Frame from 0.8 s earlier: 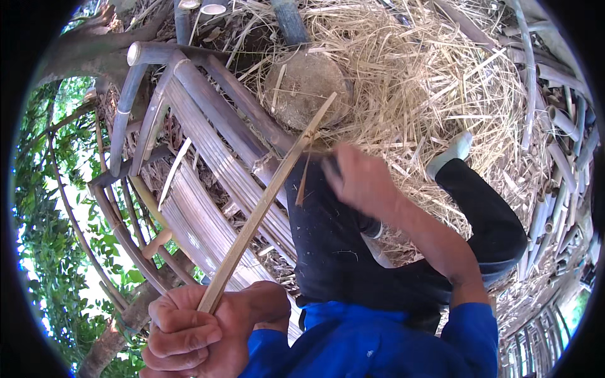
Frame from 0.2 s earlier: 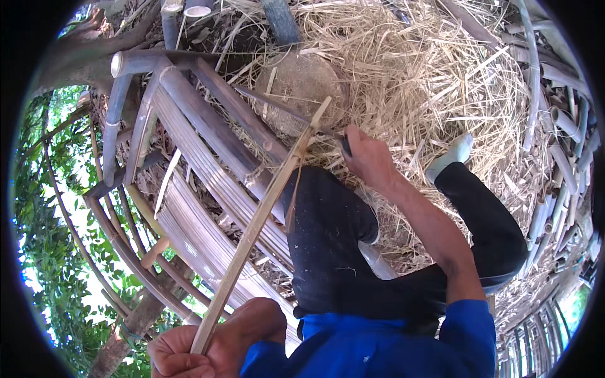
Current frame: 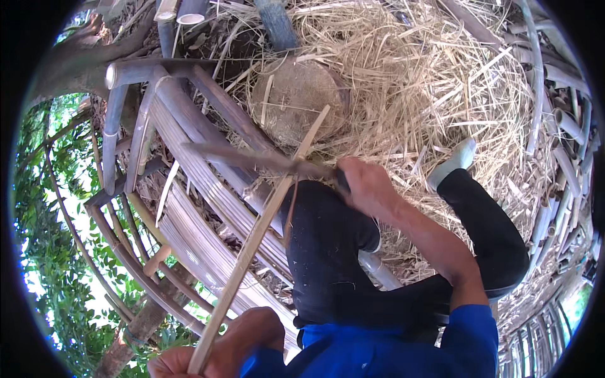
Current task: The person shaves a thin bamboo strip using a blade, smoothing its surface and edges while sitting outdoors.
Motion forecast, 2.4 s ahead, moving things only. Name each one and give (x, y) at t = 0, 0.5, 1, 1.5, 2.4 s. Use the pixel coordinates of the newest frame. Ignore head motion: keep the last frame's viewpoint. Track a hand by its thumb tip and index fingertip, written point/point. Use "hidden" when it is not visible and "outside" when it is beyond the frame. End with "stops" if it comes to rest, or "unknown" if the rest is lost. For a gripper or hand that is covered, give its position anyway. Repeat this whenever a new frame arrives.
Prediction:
long thin bamboo strip: (257, 233) (268, 221) (278, 222) (274, 225) (255, 231)
machete with black handle: (269, 163) (324, 99) (315, 102) (319, 102) (253, 184)
right hand: (337, 179)/(342, 163) (351, 131)/(359, 122) (343, 131)/(353, 121) (344, 130)/(354, 122) (315, 214)/(323, 202)

